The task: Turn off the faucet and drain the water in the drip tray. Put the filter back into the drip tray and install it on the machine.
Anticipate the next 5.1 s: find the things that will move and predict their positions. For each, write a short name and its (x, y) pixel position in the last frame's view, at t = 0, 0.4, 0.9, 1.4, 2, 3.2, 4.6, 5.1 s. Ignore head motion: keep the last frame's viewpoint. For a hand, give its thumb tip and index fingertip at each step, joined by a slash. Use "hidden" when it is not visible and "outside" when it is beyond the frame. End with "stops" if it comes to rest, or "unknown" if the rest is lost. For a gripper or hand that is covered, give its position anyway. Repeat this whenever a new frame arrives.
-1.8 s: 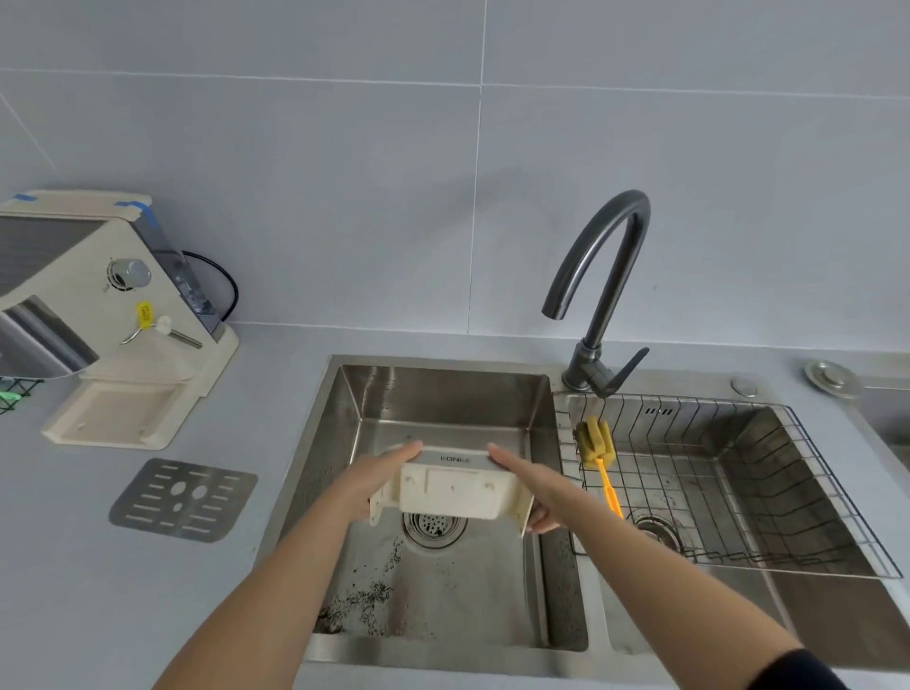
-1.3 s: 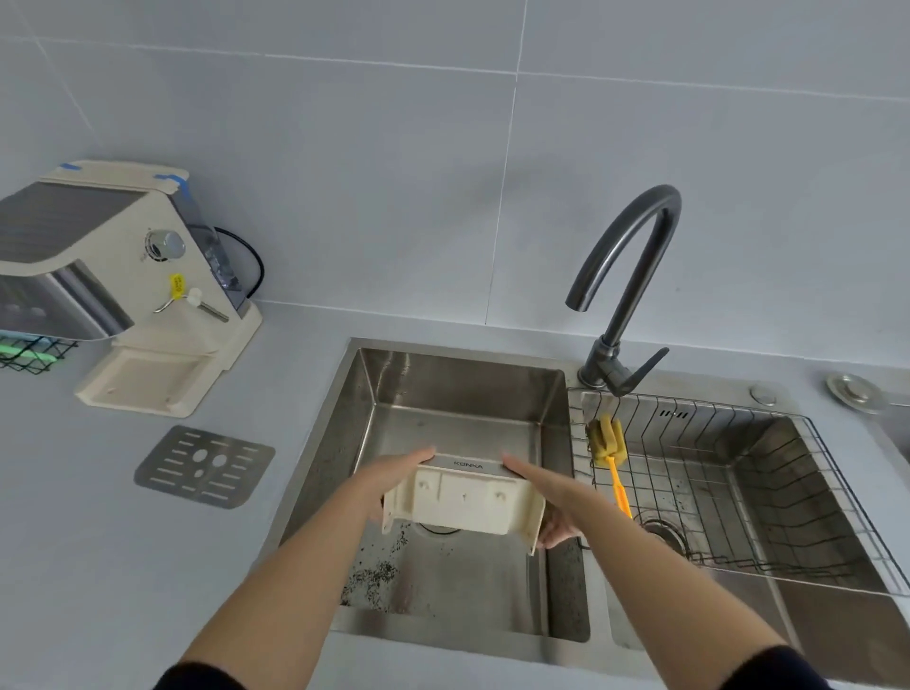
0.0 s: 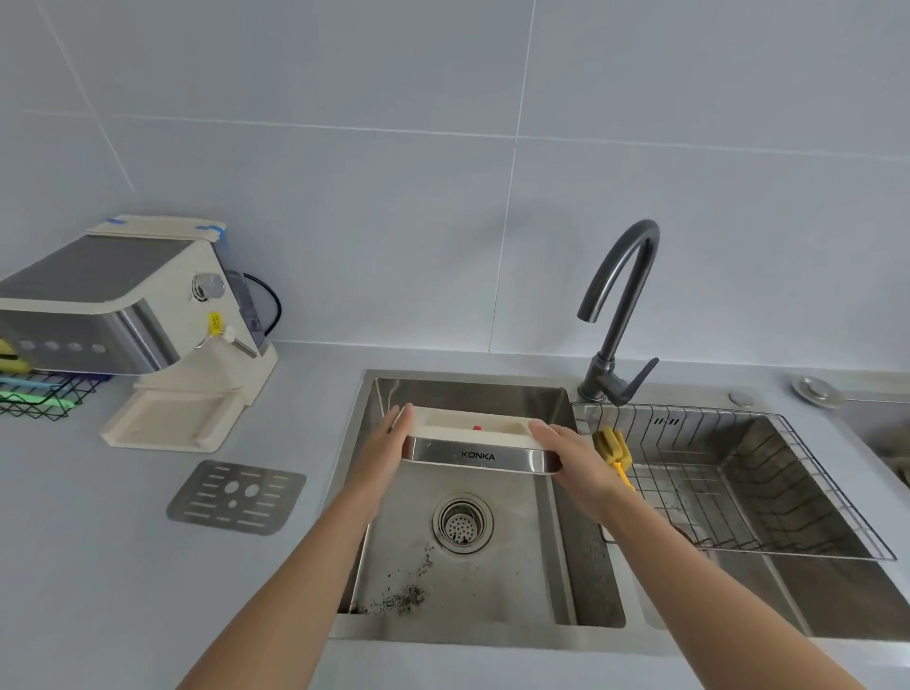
cream plastic drip tray: (479, 440) (475, 485) (476, 533) (357, 518) (138, 505) (122, 562) stops
slotted metal filter plate: (237, 497) (237, 497) (237, 497) (237, 497) (237, 497) (237, 497) (232, 493) (245, 464)
left hand: (407, 406)/(406, 415) (396, 476)/(393, 443) (380, 542)/(390, 499) (254, 528)/(277, 493) (28, 510)/(65, 486) (43, 516)/(61, 492) (194, 479)/(198, 475) (204, 450)/(201, 447)
right hand: (528, 426)/(522, 434) (533, 496)/(530, 458) (562, 533)/(540, 496) (431, 512)/(414, 487) (186, 500)/(188, 476) (181, 511)/(230, 479) (302, 498)/(285, 496) (315, 485)/(314, 476)

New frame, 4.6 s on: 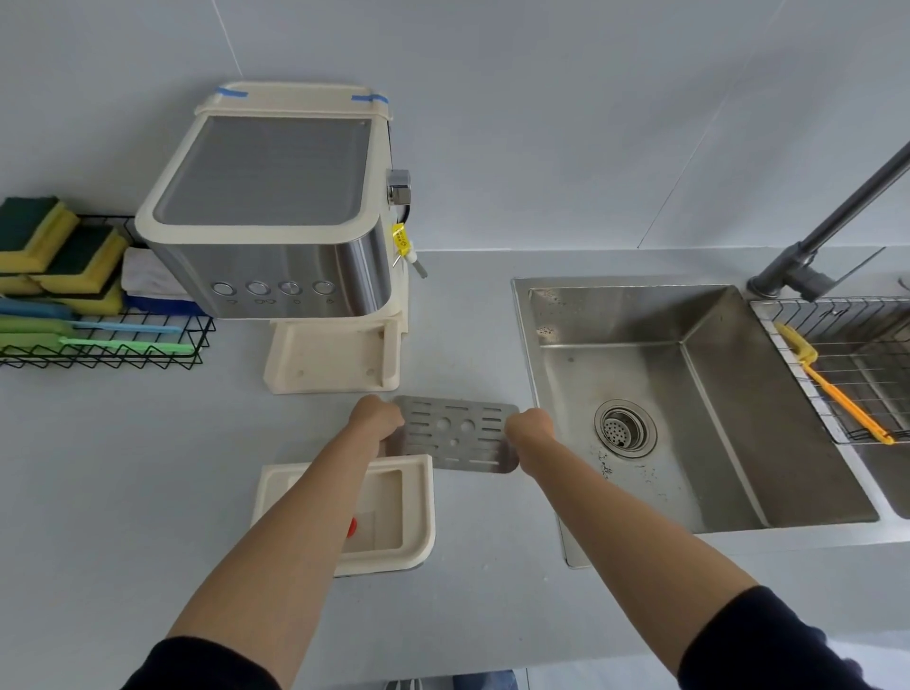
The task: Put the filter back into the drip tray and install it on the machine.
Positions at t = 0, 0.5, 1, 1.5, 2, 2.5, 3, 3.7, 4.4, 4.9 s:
cream plastic drip tray: (355, 515) (355, 515) (355, 515) (355, 515) (355, 515) (355, 515) (345, 516) (339, 501) (327, 398) (331, 385)
slotted metal filter plate: (452, 434) (470, 405) (393, 426) (336, 519) (335, 520) (340, 519) (328, 530) (318, 513) (311, 395) (317, 378)
left hand: (394, 422)/(384, 415) (406, 391)/(415, 391) (331, 405)/(318, 415) (279, 491)/(258, 504) (280, 492)/(257, 500) (275, 494)/(258, 492) (299, 579)/(281, 502) (294, 569)/(271, 492) (293, 447)/(269, 388) (296, 430)/(276, 378)
right hand: (518, 430)/(509, 432) (539, 418)/(527, 407) (456, 406)/(472, 398) (405, 489)/(428, 480) (405, 490)/(427, 487) (416, 481)/(442, 465) (358, 580)/(395, 483) (349, 563)/(389, 477) (337, 439)/(369, 372) (338, 421)/(371, 358)

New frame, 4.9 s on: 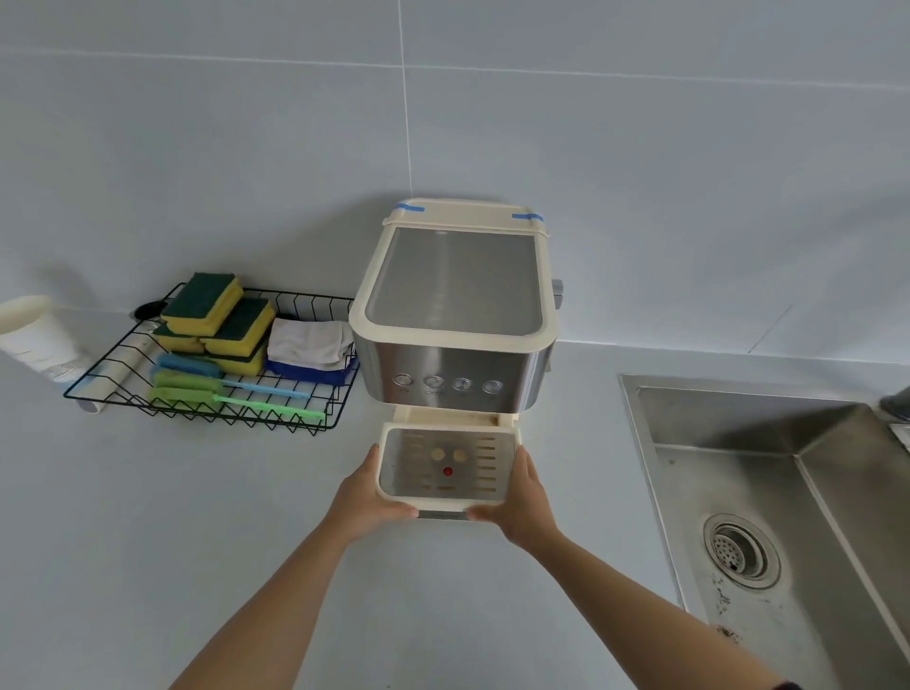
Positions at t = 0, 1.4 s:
cream plastic drip tray: (448, 468) (449, 444)
slotted metal filter plate: (448, 464) (449, 438)
left hand: (418, 513)/(398, 455) (423, 477)/(403, 417)
right hand: (460, 509)/(492, 445) (465, 480)/(501, 427)

